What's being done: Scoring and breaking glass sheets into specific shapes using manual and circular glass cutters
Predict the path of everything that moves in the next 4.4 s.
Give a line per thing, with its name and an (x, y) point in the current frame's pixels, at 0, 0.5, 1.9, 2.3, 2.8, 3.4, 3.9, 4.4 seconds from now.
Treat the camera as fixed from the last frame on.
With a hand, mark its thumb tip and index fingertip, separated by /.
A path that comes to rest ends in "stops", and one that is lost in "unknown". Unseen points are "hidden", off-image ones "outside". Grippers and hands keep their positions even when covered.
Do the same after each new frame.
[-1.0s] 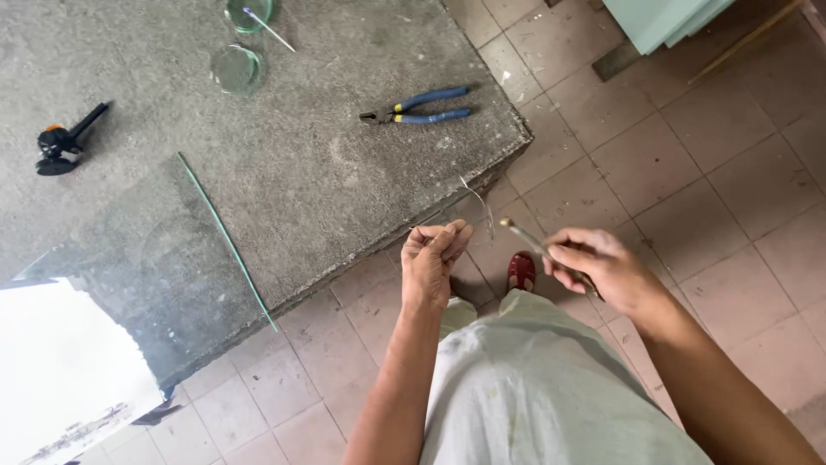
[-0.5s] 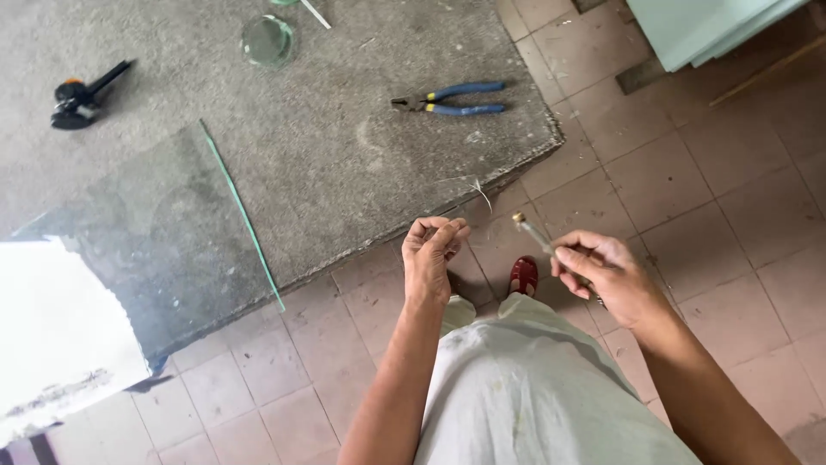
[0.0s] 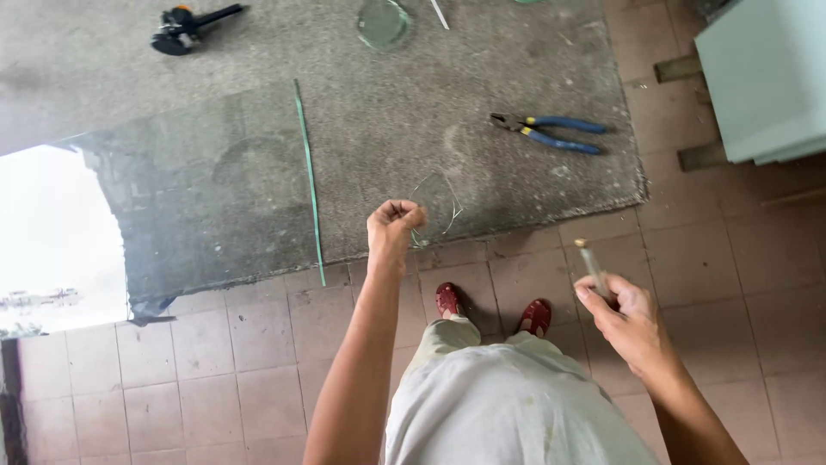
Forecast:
pen-style glass cutter with brass end: (595, 274) (582, 219) (497, 176) (482, 184) (479, 187) (481, 190) (527, 155) (537, 156)
small clear glass piece: (435, 209) (430, 188) (416, 180) (415, 181) (414, 181) (416, 179) (422, 173) (429, 177)
left hand: (427, 208)/(416, 206) (419, 173)/(408, 161) (382, 190)/(374, 194) (385, 190)/(375, 194) (384, 188)/(374, 193) (385, 187)/(375, 193) (421, 184)/(391, 196) (427, 182)/(397, 186)
right hand: (582, 286)/(578, 291) (558, 215)/(546, 219) (471, 171)/(474, 177) (457, 175)/(463, 182) (454, 178)/(465, 186) (455, 180)/(467, 188) (505, 161)/(506, 179) (508, 141)/(507, 162)

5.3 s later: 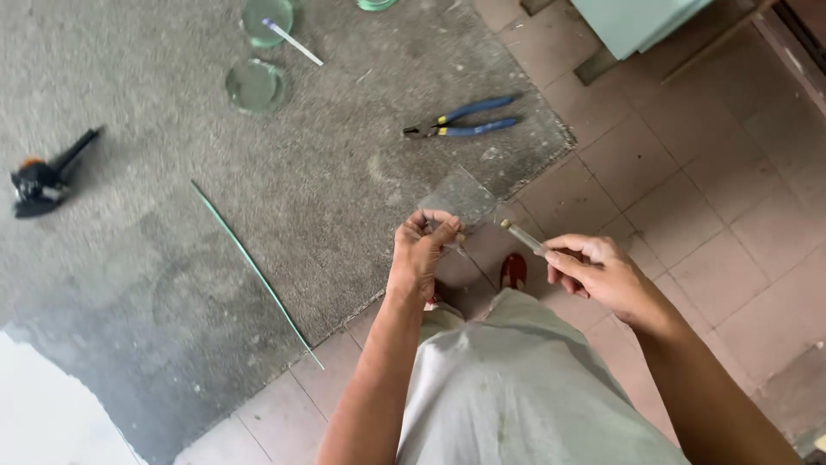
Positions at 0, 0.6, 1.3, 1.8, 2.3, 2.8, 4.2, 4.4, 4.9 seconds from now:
pen-style glass cutter with brass end: (545, 252) (607, 260) (632, 267) (645, 235) (637, 221) (454, 225) (541, 210) (509, 173) (415, 106)
small clear glass piece: (462, 207) (529, 211) (560, 202) (551, 208) (536, 214) (358, 231) (266, 81) (268, 63) outside
short stack of round glass discs: (257, 87) (257, 87) (257, 87) (257, 87) (257, 87) (257, 87) (266, 83) (268, 65) outside
left hand: (459, 219)/(451, 220) (529, 222)/(519, 223) (558, 215)/(546, 221) (544, 216)/(535, 221) (533, 225)/(527, 220) (360, 237)/(350, 237) (295, 102)/(249, 70) (300, 84)/(253, 53) (401, 7)/outside
right hand: (550, 257)/(539, 252) (615, 262)/(595, 260) (639, 273)/(621, 279) (652, 236)/(637, 235) (644, 232)/(633, 228) (468, 250)/(458, 220) (536, 219)/(546, 204) (508, 185)/(512, 171) (423, 114)/(418, 101)

